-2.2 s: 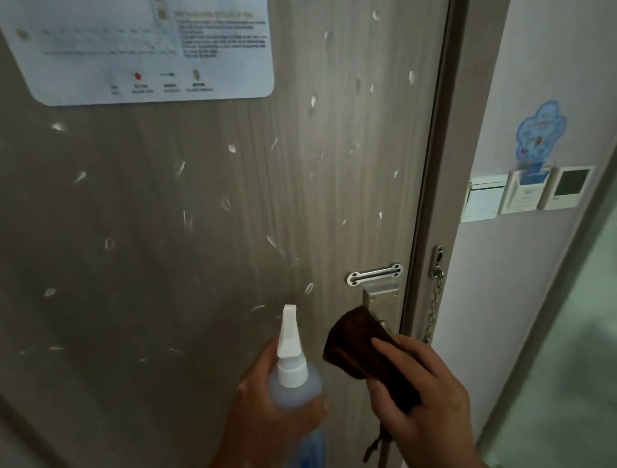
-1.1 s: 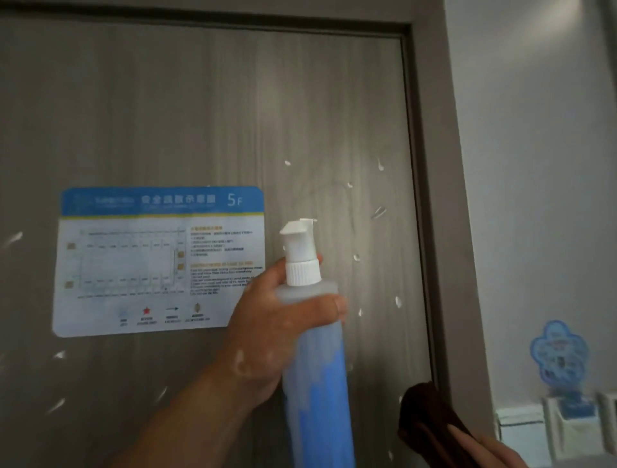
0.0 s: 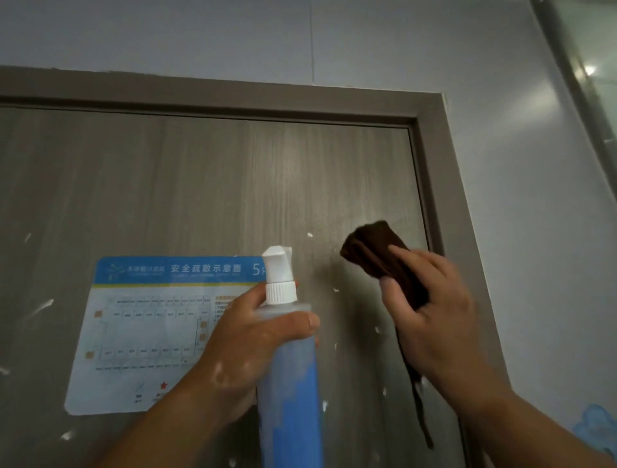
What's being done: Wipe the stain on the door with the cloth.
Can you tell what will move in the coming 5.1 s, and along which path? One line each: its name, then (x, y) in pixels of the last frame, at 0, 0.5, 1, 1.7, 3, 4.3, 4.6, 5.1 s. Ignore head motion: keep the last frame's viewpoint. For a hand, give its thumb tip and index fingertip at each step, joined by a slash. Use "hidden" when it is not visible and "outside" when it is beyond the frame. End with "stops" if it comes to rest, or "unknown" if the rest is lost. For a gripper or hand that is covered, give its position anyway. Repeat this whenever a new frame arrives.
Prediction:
spray bottle with blue label: (287, 367) (257, 356) (270, 344) (282, 341) (283, 353) (312, 357) (370, 334) (368, 334)
dark brown cloth: (384, 253) (301, 200) (306, 188) (309, 191) (315, 258) (335, 293) (396, 285) (426, 269)
left hand: (320, 325)/(308, 296) (288, 326)/(285, 285) (297, 322)/(292, 282) (311, 319)/(303, 277) (309, 329)/(305, 285) (342, 326)/(332, 284) (407, 299)/(386, 264) (402, 303)/(383, 269)
right hand: (387, 281)/(388, 244) (301, 219)/(299, 189) (308, 203)/(308, 180) (310, 208)/(309, 185) (313, 283)/(312, 253) (329, 331)/(328, 300) (384, 316)/(391, 283) (423, 291)/(434, 261)

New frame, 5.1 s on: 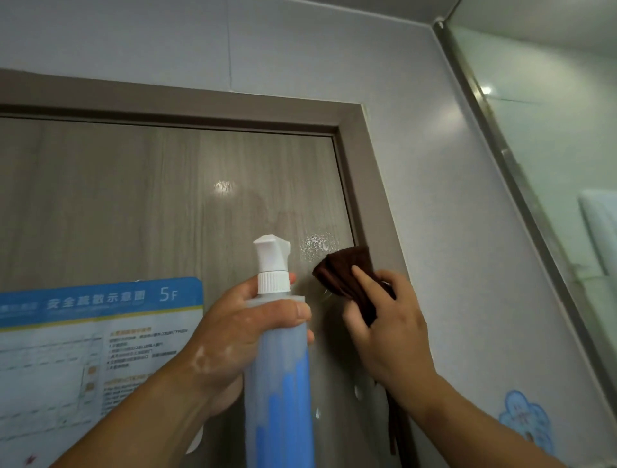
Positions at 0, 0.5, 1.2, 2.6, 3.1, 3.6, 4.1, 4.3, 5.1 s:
spray bottle with blue label: (278, 359) (260, 366) (258, 374) (162, 439) outside outside outside outside outside
dark brown cloth: (351, 276) (311, 206) (309, 210) (234, 286) (264, 245) (270, 226) (262, 236) (229, 329) (244, 322)
left hand: (308, 319)/(298, 281) (285, 350)/(293, 293) (284, 349)/(292, 299) (190, 436)/(216, 349) outside/(224, 397) outside/(220, 420) outside/(211, 435) outside/(209, 446) outside/(217, 436)
right hand: (349, 300)/(358, 268) (307, 218)/(316, 197) (304, 226)/(313, 203) (246, 314)/(234, 279) (268, 268)/(268, 236) (271, 249)/(274, 219) (268, 256)/(270, 225) (242, 355)/(231, 318) (257, 342)/(243, 309)

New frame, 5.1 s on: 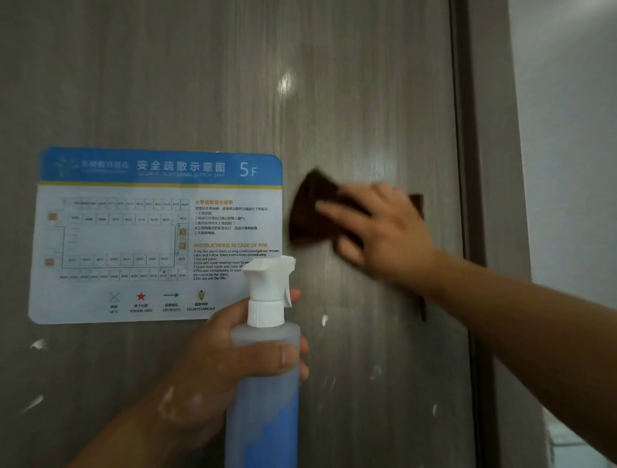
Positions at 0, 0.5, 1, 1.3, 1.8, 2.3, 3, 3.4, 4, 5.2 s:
spray bottle with blue label: (263, 394) (270, 389) (266, 397) (295, 402) (384, 428) (414, 431) (369, 438) (357, 450) (306, 464) outside
dark brown cloth: (323, 210) (327, 272) (320, 291) (361, 125) (372, 169) (377, 128) (392, 160) (394, 295) (379, 296) (341, 285)
left hand: (300, 374)/(307, 301) (309, 355)/(309, 288) (302, 367)/(306, 299) (342, 384)/(333, 306) (427, 414)/(418, 334) (457, 412)/(448, 350) (412, 445)/(399, 340) outside/(392, 352) (352, 464)/(346, 353) outside/(315, 373)
right hand: (336, 232)/(322, 197) (336, 298)/(328, 260) (335, 312)/(321, 277) (368, 150)/(366, 115) (384, 192)/(376, 160) (387, 154)/(382, 121) (395, 187)/(400, 155) (397, 318)/(398, 282) (388, 320)/(385, 282) (353, 308)/(347, 270)

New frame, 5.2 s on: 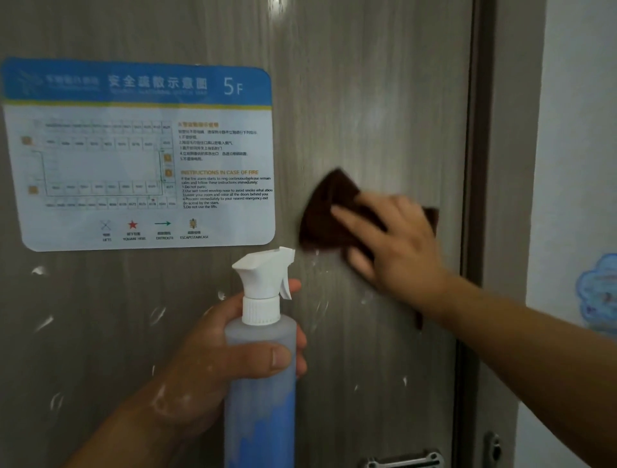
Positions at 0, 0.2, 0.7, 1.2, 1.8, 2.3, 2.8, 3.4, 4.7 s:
spray bottle with blue label: (260, 392) (258, 388) (248, 401) (250, 396) (252, 403) (266, 409) (324, 432) (293, 435) (246, 466)
dark brown cloth: (335, 214) (353, 159) (322, 279) (310, 298) (313, 301) (321, 180) (384, 99) (362, 130) (355, 170)
left hand: (299, 372)/(305, 289) (298, 371)/(307, 289) (290, 380)/(297, 299) (290, 378)/(297, 296) (292, 393)/(300, 301) (301, 410)/(310, 310) (361, 430)/(360, 352) (334, 437)/(335, 341) outside/(297, 363)
right hand: (347, 238)/(342, 199) (360, 189)/(360, 149) (337, 292)/(318, 263) (330, 308)/(309, 279) (334, 312)/(311, 284) (336, 205)/(328, 167) (389, 128)/(392, 88) (365, 162)/(375, 124) (361, 196)/(362, 160)

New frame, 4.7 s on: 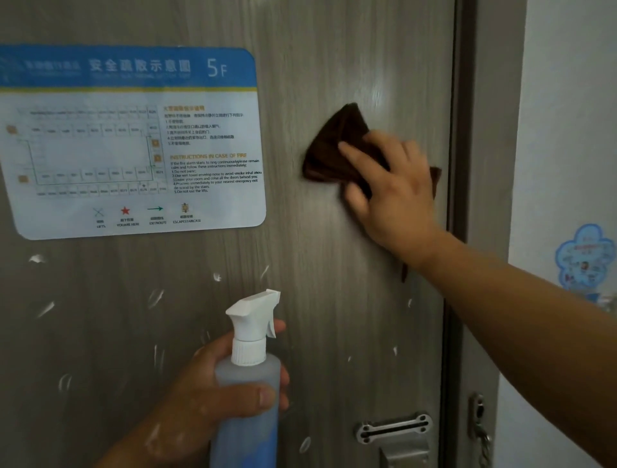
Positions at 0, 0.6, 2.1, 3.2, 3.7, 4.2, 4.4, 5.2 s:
spray bottle with blue label: (245, 423) (316, 429) (346, 412) (356, 462) outside outside outside outside
dark brown cloth: (342, 150) (351, 77) (383, 274) (378, 160) (379, 194) (373, 279) (383, 211) (368, 204)
left hand: (278, 431)/(290, 334) (356, 438)/(349, 347) (392, 408)/(375, 324) (400, 461)/(376, 373) outside/(371, 384) outside/(372, 417) outside/(361, 393) outside/(352, 385)
right hand: (348, 176)/(349, 139) (363, 105)/(360, 67) (387, 301)/(388, 266) (386, 187)/(388, 153) (386, 222)/(389, 187) (380, 296)/(381, 267) (387, 237)/(393, 203) (375, 236)/(378, 200)

